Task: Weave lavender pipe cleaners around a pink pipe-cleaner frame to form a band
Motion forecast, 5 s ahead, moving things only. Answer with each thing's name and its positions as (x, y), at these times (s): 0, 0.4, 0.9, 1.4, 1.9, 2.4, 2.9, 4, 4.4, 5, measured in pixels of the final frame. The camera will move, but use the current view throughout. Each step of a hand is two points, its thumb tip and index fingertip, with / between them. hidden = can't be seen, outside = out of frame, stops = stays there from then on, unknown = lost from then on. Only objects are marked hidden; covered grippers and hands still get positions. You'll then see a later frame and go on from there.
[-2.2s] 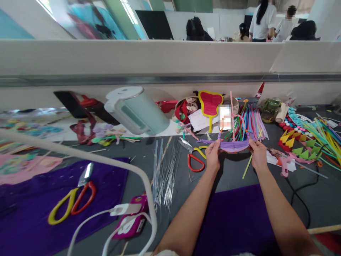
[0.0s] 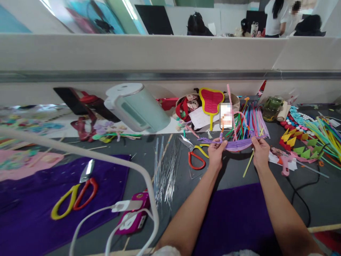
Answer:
left hand: (227, 142)/(223, 139) (226, 141)/(223, 139) (223, 140)/(221, 139) (224, 141)/(221, 142) (222, 141)/(220, 142) (218, 141)/(217, 141) stops

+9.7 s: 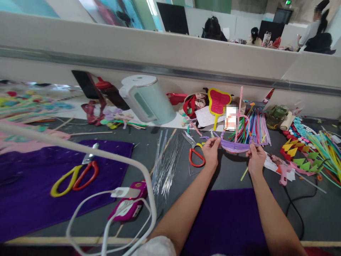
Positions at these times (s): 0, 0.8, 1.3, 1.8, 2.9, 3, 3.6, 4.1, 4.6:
left hand: (220, 139)/(219, 139) (224, 140)/(222, 138) (225, 140)/(223, 138) (226, 142)/(224, 139) (226, 143)/(227, 142) (226, 143)/(228, 142) (227, 143)/(227, 141) (227, 142)/(227, 141) (228, 143)/(223, 135)

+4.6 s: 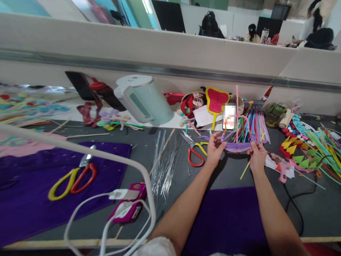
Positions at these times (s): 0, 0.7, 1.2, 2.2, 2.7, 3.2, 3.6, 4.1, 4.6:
lavender woven pipe-cleaner band with pink frame: (238, 146) (238, 147) (238, 147) (237, 144) (240, 150) (245, 153) (244, 155) (241, 158) (244, 158)
left hand: (227, 142)/(221, 134) (226, 143)/(228, 140) (226, 142)/(222, 133) (225, 141)/(225, 141) (236, 149)/(236, 148) (242, 153)/(242, 154) (241, 152)/(240, 152) (240, 151)/(239, 151) (243, 153)/(242, 155)
right hand: (253, 142)/(253, 146) (253, 141)/(253, 145) (254, 142)/(254, 146) (267, 142)/(272, 140) (242, 147)/(242, 146) (247, 147)/(246, 148) (248, 146)/(247, 149) (243, 154)/(239, 155) (236, 142)/(239, 145)

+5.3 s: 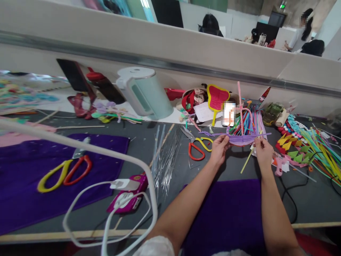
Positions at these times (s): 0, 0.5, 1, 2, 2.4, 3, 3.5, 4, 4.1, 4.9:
lavender woven pipe-cleaner band with pink frame: (241, 139) (240, 139) (238, 139) (227, 140) (228, 140) (228, 140) (231, 142) stops
left hand: (229, 137)/(228, 138) (227, 136)/(227, 136) (223, 133)/(224, 136) (235, 141)/(234, 135) (234, 141)/(233, 135) (235, 142)/(233, 135) (237, 144)/(236, 139) (239, 148)/(239, 145) stops
right hand: (255, 139)/(255, 144) (254, 139)/(254, 143) (253, 140)/(252, 142) (245, 142)/(245, 141) (253, 139)/(251, 140) (253, 139)/(251, 143) (247, 141)/(247, 144) (244, 146)/(245, 146) (245, 146)/(244, 145) (244, 145)/(242, 138)

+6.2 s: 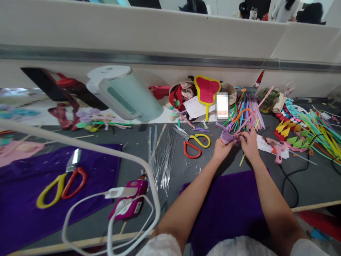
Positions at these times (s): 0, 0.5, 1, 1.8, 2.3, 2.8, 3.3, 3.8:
lavender woven pipe-cleaner band with pink frame: (230, 137) (222, 135) stops
left hand: (237, 142)/(237, 138) (230, 135)/(229, 133) (229, 135)/(228, 132) (230, 135)/(228, 133) (227, 134)/(226, 130) (226, 134)/(224, 132) (226, 134)/(221, 133) (224, 132)/(221, 131)
right hand: (241, 137)/(238, 136) (240, 136)/(237, 136) (245, 132)/(245, 133) (241, 133)/(241, 134) (241, 133)/(241, 134) (240, 134)/(240, 136) stops

